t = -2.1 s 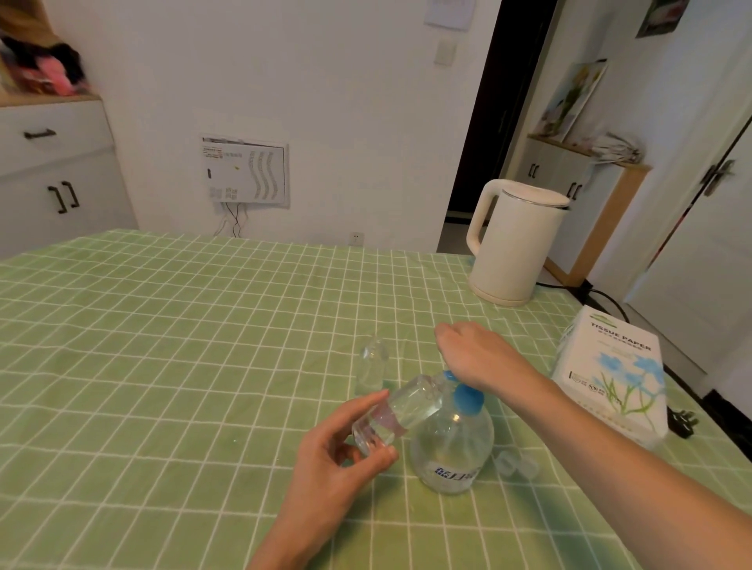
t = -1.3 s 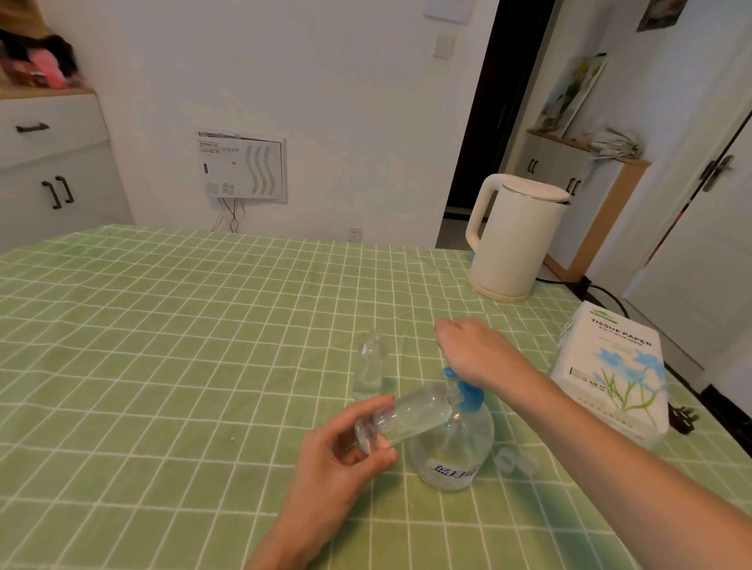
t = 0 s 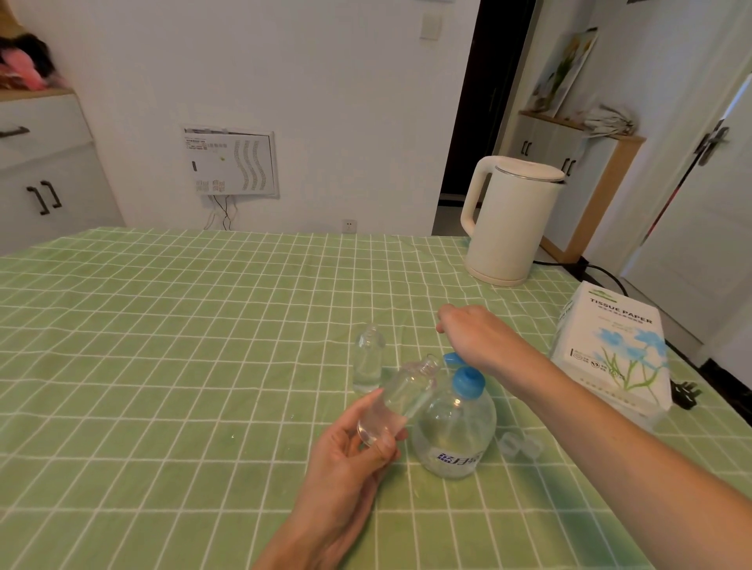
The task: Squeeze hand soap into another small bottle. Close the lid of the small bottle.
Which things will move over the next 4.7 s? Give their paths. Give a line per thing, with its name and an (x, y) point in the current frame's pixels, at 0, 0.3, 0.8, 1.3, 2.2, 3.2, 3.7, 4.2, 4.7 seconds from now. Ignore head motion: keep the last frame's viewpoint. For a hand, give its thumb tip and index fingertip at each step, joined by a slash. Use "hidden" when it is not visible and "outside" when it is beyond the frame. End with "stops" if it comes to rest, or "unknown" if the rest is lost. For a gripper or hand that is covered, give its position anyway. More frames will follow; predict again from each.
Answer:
small clear plastic bottle: (399, 400) (403, 401) (404, 402) (397, 395) (423, 453) (398, 512) (407, 503) (407, 504) (413, 521)
small translucent bottle cap: (531, 448) (531, 448) (531, 448) (531, 448) hidden (532, 449) (531, 477) (451, 489) (474, 504)
left hand: (404, 453)/(399, 398) (413, 450)/(400, 393) (407, 452)/(402, 396) (402, 450)/(398, 397) (437, 512)/(424, 438) outside/(421, 519) outside/(405, 499) (419, 569)/(405, 490) outside/(408, 490)
right hand: (447, 311)/(440, 328) (448, 317)/(453, 334) (446, 314)/(444, 337) (451, 304)/(421, 308) (420, 489)/(421, 429) (524, 461)/(525, 414) (522, 473)/(502, 443) (445, 501)/(428, 477) (472, 527)/(445, 503)

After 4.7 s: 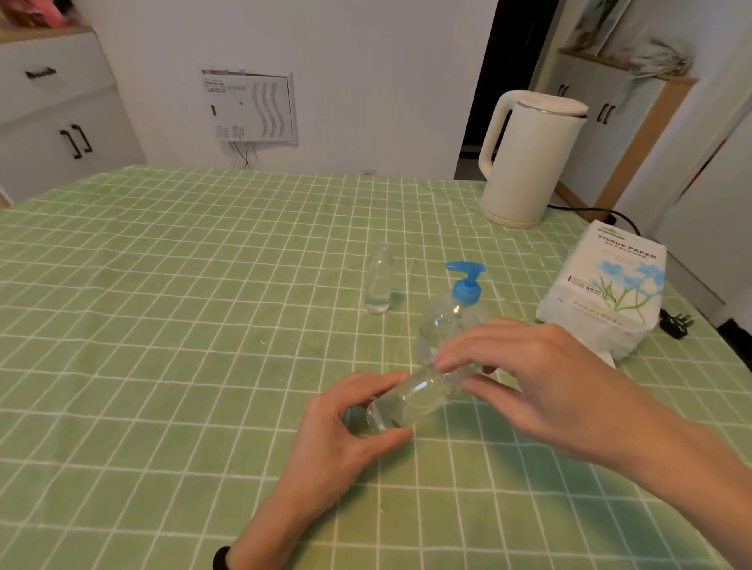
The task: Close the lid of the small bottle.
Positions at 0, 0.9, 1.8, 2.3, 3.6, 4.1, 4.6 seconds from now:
small clear plastic bottle: (411, 400) (409, 398) (400, 396) (305, 312) stops
small clear plastic bottle: (378, 280) (378, 280) (378, 280) (378, 280) (380, 278) (384, 309) (405, 380)
small translucent bottle cap: (458, 371) (460, 366) (445, 359) (293, 279) stops
small translucent bottle cap: (502, 354) (502, 354) (502, 354) (502, 354) (505, 356) (521, 352) (470, 363)
left hand: (407, 430)/(407, 370) (410, 430)/(406, 369) (401, 431)/(397, 370) (333, 342)/(315, 297) (395, 298)/(368, 265) (403, 330)/(390, 304) (425, 410)/(416, 364)
right hand: (455, 383)/(435, 370) (452, 387)/(444, 356) (433, 371)/(433, 371) (522, 316)/(515, 303) (496, 361)/(489, 342) (512, 363)/(517, 351) (461, 372)/(461, 357)

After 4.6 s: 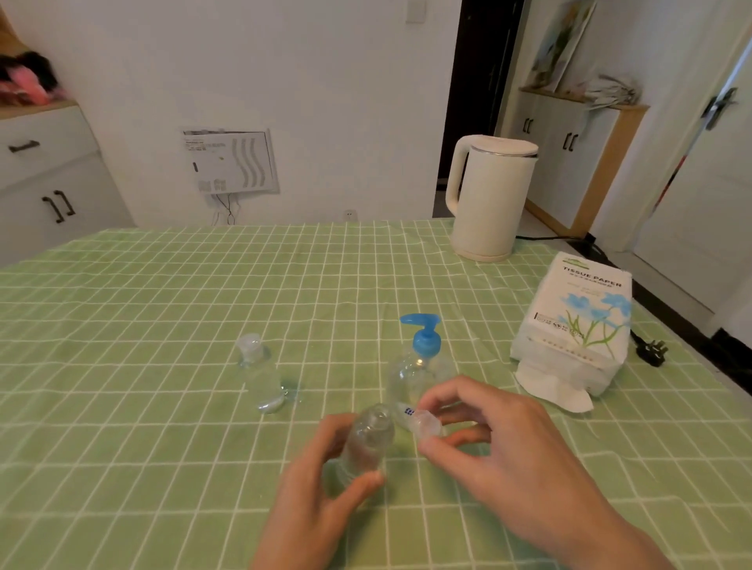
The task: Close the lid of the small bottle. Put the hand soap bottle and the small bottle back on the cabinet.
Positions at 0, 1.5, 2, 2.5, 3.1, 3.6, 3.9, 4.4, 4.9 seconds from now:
small clear plastic bottle: (262, 378) (262, 378) (262, 378) (262, 378) (262, 378) (262, 378) (262, 378) (286, 378) (282, 410)
small clear plastic bottle: (367, 444) (370, 472) (371, 472) (365, 468) (315, 372) (322, 378) (322, 378) (322, 378) (312, 406)
hand soap bottle with blue pump: (421, 376) (421, 376) (421, 376) (421, 376) (421, 376) (421, 376) (421, 376) (423, 381) (418, 409)
small translucent bottle cap: (250, 346) (250, 346) (250, 346) (250, 346) (250, 346) (250, 346) (250, 346) (280, 350) (275, 376)
small translucent bottle cap: (425, 425) (410, 447) (411, 446) (405, 438) (311, 338) (322, 345) (322, 345) (321, 345) (310, 364)
left hand: (390, 476)/(376, 426) (391, 497)/(381, 446) (391, 499)/(381, 448) (386, 491)/(378, 443) (338, 391)/(320, 364) (347, 426)/(306, 371) (294, 414)/(232, 331) (328, 413)/(322, 355) (319, 434)/(318, 396)
right hand: (418, 435)/(416, 419) (402, 456)/(413, 445) (396, 468)/(404, 442) (394, 452)/(402, 451) (416, 414)/(407, 385) (460, 421)/(445, 405) (466, 405)/(469, 367) (395, 430)/(435, 344) (387, 448)/(425, 380)

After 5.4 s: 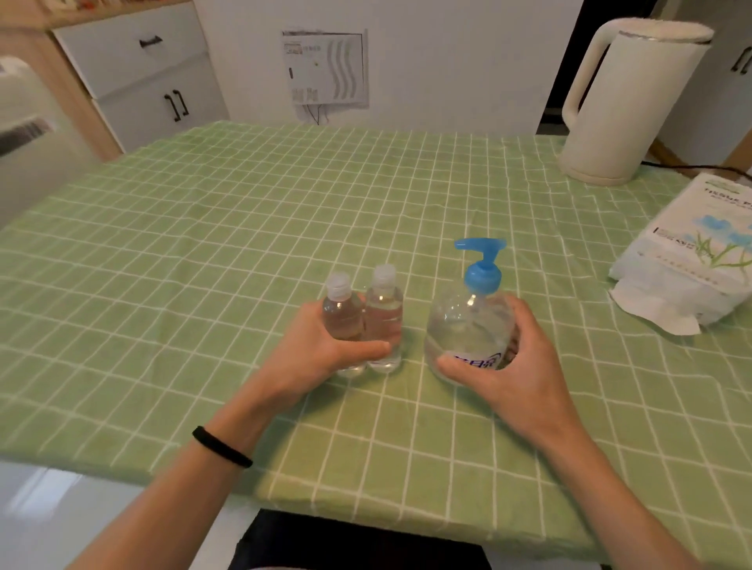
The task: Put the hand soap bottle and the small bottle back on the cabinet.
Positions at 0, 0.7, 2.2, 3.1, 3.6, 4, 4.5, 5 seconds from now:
small clear plastic bottle: (343, 329) (106, 507) hidden hidden outside outside outside outside
small clear plastic bottle: (383, 324) (191, 443) hidden hidden outside outside outside outside
hand soap bottle with blue pump: (471, 327) (310, 406) hidden outside outside outside outside outside
small translucent bottle cap: (338, 284) (81, 439) hidden hidden outside outside outside outside
small translucent bottle cap: (384, 277) (157, 382) hidden hidden outside outside outside outside
left hand: (390, 351)/(390, 317) (220, 459)/(205, 411) unknown
right hand: (438, 364)/(476, 298) (299, 474)/(326, 350) unknown

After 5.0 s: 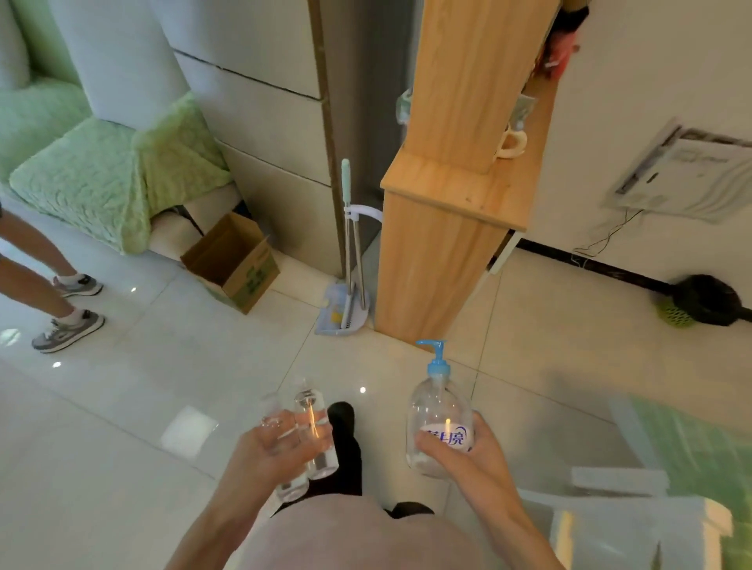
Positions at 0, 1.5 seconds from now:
small clear plastic bottle: (282, 452) (438, 153)
small clear plastic bottle: (315, 433) (457, 158)
hand soap bottle with blue pump: (439, 421) (499, 159)
small translucent bottle cap: (270, 407) (441, 145)
small translucent bottle cap: (304, 385) (461, 151)
left hand: (327, 442)/(325, 419) (454, 174)/(458, 148)
right hand: (418, 443)/(433, 417) (474, 170)/(510, 149)

